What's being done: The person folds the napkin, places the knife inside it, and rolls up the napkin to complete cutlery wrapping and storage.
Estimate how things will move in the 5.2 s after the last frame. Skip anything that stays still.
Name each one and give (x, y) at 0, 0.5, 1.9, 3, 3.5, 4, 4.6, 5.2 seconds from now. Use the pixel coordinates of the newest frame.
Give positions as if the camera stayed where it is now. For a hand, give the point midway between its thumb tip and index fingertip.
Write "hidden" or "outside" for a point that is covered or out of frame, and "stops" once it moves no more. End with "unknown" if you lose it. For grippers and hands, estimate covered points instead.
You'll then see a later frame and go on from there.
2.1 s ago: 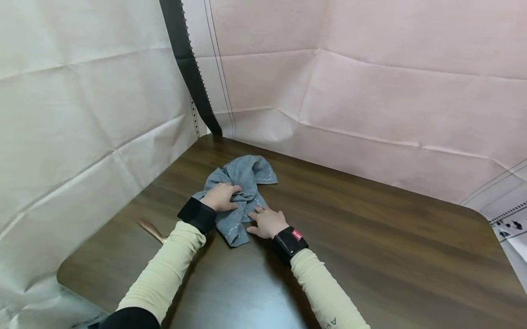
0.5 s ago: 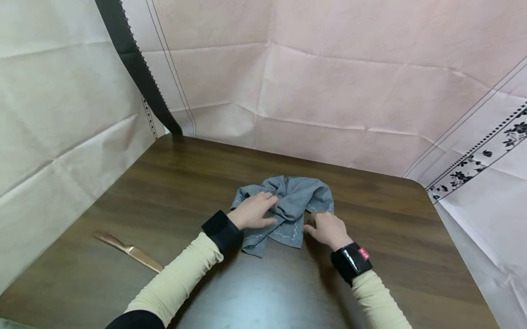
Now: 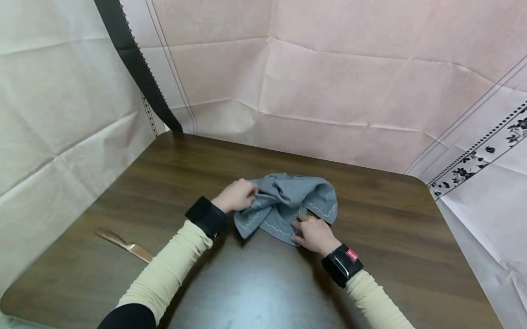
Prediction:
gray cloth napkin: (287, 203) (274, 202) (281, 221) (277, 223) (284, 232) (283, 228) (279, 228) (285, 230)
left hand: (252, 197) (232, 162) (240, 218) (252, 199) (246, 194) (249, 208) (248, 180) (264, 177)
right hand: (290, 232) (298, 242) (396, 187) (328, 234) (359, 251) (335, 212) (320, 206) (321, 215)

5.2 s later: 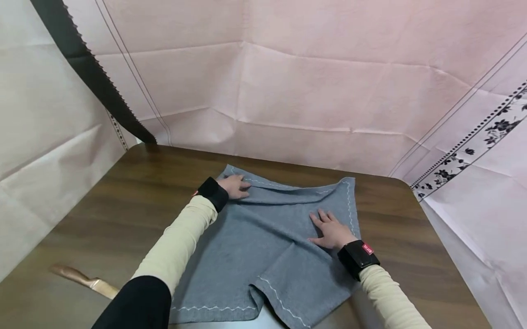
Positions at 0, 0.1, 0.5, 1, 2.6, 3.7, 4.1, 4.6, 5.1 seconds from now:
left hand: (247, 189) (244, 186) (237, 192) (240, 209) unknown
right hand: (308, 227) (309, 228) (309, 230) (308, 243) (367, 269) (374, 266) (313, 244) (289, 258) (286, 266)

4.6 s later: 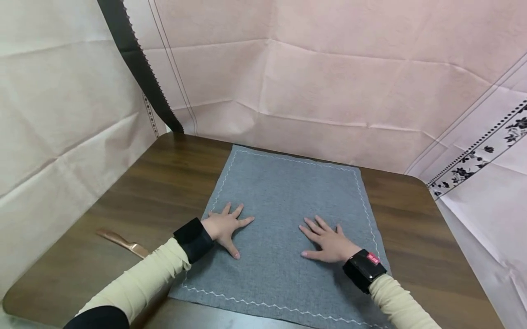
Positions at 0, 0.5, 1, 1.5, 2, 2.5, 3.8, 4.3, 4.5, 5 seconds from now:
gray cloth napkin: (288, 228) (288, 228) (290, 229) (291, 230) (296, 228) (298, 227) (311, 218) (320, 216) (323, 211) (332, 203)
left hand: (245, 237) (224, 251) (195, 293) (203, 274) (232, 242) (239, 230) (271, 244) unknown
right hand: (302, 239) (298, 247) (299, 246) (297, 246) (250, 252) (230, 241) (331, 189) (347, 177) (351, 170) (363, 161)

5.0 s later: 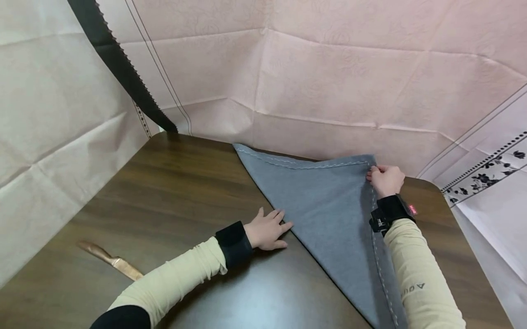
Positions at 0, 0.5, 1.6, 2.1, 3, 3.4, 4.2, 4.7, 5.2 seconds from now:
gray cloth napkin: (336, 210) (341, 210) (313, 219) (284, 224) (282, 235) (278, 243) stops
copper table knife: (116, 262) (116, 262) (116, 262) (116, 262) (116, 262) (116, 262) (116, 262) (116, 268) (117, 279)
left hand: (288, 235) (293, 233) (286, 253) (275, 274) (211, 234) (195, 235) (166, 242) (102, 263) (107, 270)
right hand: (371, 166) (381, 166) (327, 234) (314, 238) (367, 292) (375, 295) (379, 303) stops

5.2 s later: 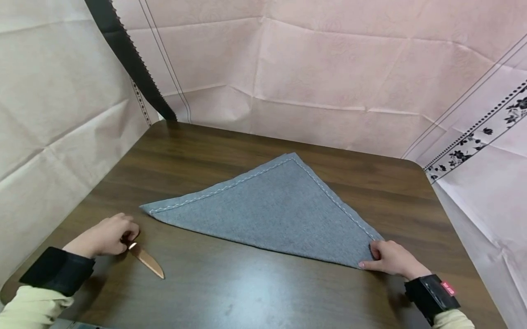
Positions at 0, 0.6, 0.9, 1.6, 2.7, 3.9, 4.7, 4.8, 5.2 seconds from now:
copper table knife: (133, 247) (151, 244) (167, 235) (235, 215) (287, 240) (282, 241) stops
left hand: (122, 242) (145, 246) (162, 239) (228, 220) (277, 238) (256, 237) (153, 205) (152, 207) (155, 201)
right hand: (366, 262) (366, 262) (366, 262) (366, 262) (366, 262) (318, 251) stops

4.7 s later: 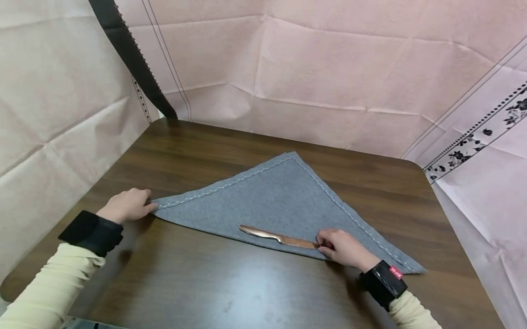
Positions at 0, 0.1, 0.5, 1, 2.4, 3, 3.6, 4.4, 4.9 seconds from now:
gray cloth napkin: (278, 207) (279, 207) (278, 207) (286, 205) (293, 210) (301, 211) stops
left hand: (153, 202) (152, 204) (156, 198) (217, 197) (236, 213) (246, 228) (238, 240) (267, 187) (275, 193)
right hand: (318, 249) (318, 249) (317, 246) (265, 222) (299, 214) (334, 241) (332, 256) stops

